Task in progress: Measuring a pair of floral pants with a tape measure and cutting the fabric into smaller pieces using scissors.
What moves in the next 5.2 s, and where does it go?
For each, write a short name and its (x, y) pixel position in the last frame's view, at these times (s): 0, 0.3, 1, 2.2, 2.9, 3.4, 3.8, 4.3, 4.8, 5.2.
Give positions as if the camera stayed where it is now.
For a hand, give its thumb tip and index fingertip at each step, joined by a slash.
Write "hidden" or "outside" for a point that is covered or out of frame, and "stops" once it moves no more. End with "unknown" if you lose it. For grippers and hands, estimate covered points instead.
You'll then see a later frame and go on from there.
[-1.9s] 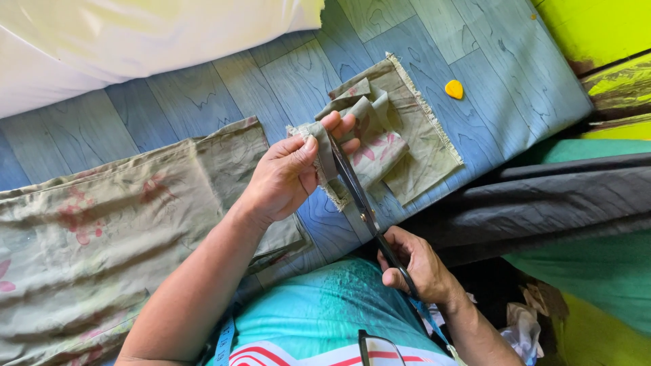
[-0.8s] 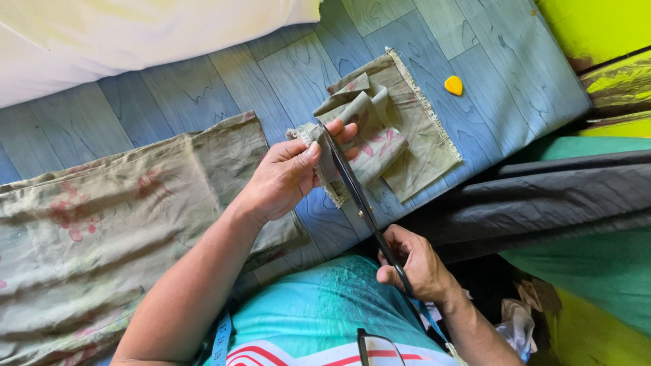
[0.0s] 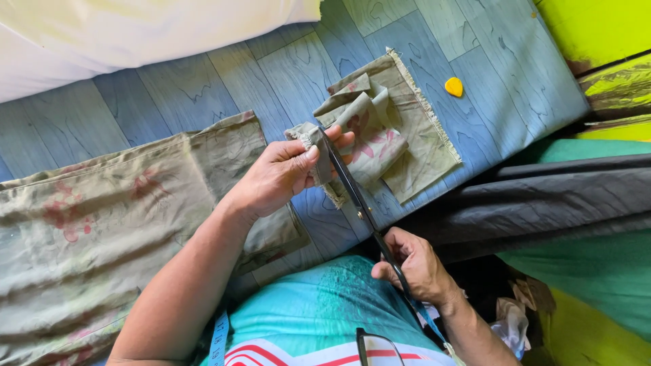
large black-handled tailor's scissors: (369, 221) (388, 214) (457, 167) (408, 214) (451, 183) (402, 215) (392, 227) (408, 235) (380, 248) (378, 251)
narrow frayed hem strip: (317, 157) (307, 161) (137, 212) stops
olive fabric piece with pink flower: (369, 137) (374, 144) (374, 144) (386, 135) (392, 136) (387, 124) (383, 124) (408, 107) stops
olive pant cuff piece with frayed edge: (410, 127) (410, 127) (410, 127) (336, 131) (337, 92) (323, 108) (319, 99) (315, 103) (325, 125) (322, 128)
left hand: (314, 154)/(339, 130) (296, 158)/(329, 139) (350, 139)/(357, 148) (315, 139)/(309, 137) (321, 70)/(310, 75) (321, 126)/(311, 137) (314, 113)/(303, 121) (304, 93)/(298, 107) (314, 156)/(309, 148) (313, 162)/(314, 161)
right hand: (373, 273)/(392, 261) (385, 264)/(397, 255) (422, 215)/(435, 224) (406, 274)/(412, 270) (418, 250)/(428, 240) (408, 278)/(407, 266) (427, 275)/(407, 278) (451, 290)/(427, 290) (412, 313)/(405, 302) (405, 317)/(405, 306)

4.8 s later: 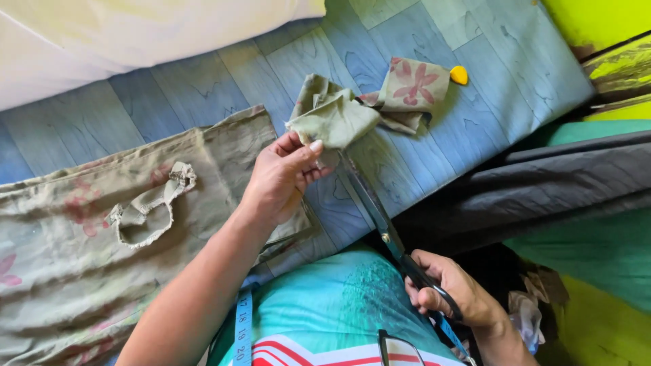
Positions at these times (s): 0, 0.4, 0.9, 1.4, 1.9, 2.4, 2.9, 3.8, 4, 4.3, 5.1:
large black-handled tailor's scissors: (388, 236) (386, 239) (386, 241) (387, 243) (393, 242) (393, 235) (389, 231) (392, 217) (405, 207) (394, 218) (388, 225)
olive pant cuff piece with frayed edge: (330, 116) (324, 119) (320, 126) (321, 127) (327, 125) (338, 133) (339, 128) (349, 124) (357, 65) (347, 95) (336, 113)
left hand: (320, 146)/(314, 139) (319, 152)/(320, 152) (325, 158)/(322, 164) (325, 160)/(324, 163) (316, 131)/(315, 129) (333, 130)/(337, 129) (336, 130)/(342, 125) (329, 120)/(351, 124) (352, 65)/(355, 79) (338, 106)/(345, 89) (332, 132)/(344, 112)
right hand: (422, 296)/(415, 289) (416, 300)/(415, 292) (413, 307)/(416, 295) (407, 309)/(419, 293) (435, 308)/(417, 293) (439, 300)/(413, 289) (419, 295)/(406, 287) (394, 280)/(408, 268) (399, 267)/(415, 253) (403, 280)/(412, 270) (399, 284)/(411, 271)

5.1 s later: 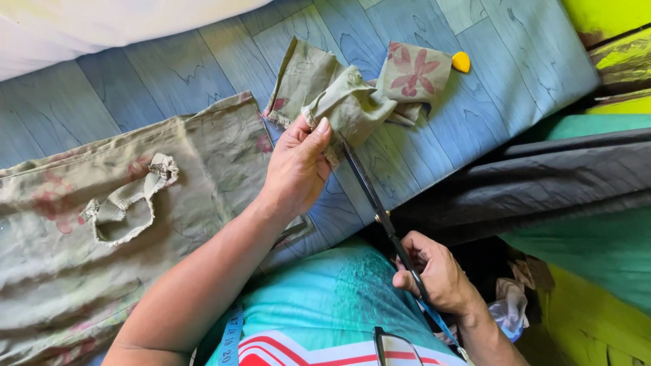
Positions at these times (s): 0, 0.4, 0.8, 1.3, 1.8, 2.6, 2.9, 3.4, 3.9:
large black-handled tailor's scissors: (384, 219) (384, 220) (382, 217) (381, 214) (374, 210) (367, 201) (368, 199) stops
olive pant cuff piece with frayed edge: (332, 102) (331, 100) (335, 102) (332, 99) (326, 96) (324, 83) (323, 84) (325, 89) (327, 93)
left hand: (328, 122)/(340, 99) (325, 126)/(335, 100) (328, 135)/(340, 113) (316, 124)/(330, 109) (307, 117)/(303, 115) (303, 105)/(308, 78) (304, 105)/(310, 71) (312, 111)/(319, 78) (293, 98)/(303, 107)
right hand: (395, 281)/(406, 266) (392, 278)/(413, 267) (396, 278)/(405, 262) (387, 269)/(406, 258) (393, 270)/(400, 254) (379, 257)/(389, 243) (383, 258)/(392, 244) (380, 253)/(390, 240) (379, 253)/(390, 241)

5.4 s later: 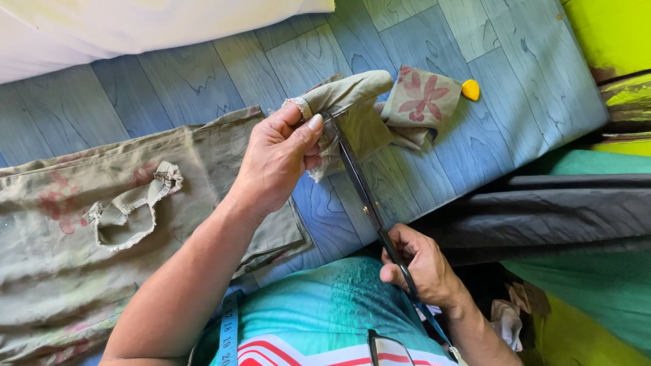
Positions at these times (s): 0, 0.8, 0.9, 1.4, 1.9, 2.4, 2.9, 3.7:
large black-handled tailor's scissors: (374, 217) (373, 216) (372, 216) (396, 211) (380, 233) (376, 232) (377, 234) (372, 223)
olive pant cuff piece with frayed edge: (344, 115) (342, 118) (341, 117) (367, 53) (339, 111) stops
left hand: (319, 120)/(323, 126) (326, 134)/(338, 131) (326, 135)/(336, 130) (342, 57)/(361, 53) (327, 145)/(337, 120) (325, 148)/(336, 118) (321, 146)/(331, 114) (323, 148)/(327, 105)
right hand: (384, 275)/(393, 261) (386, 280)/(392, 264) (381, 277)/(390, 262) (389, 274)/(405, 257) (399, 297)/(401, 282) (394, 297)/(396, 280) (402, 299)/(396, 282) (385, 287)/(392, 270)

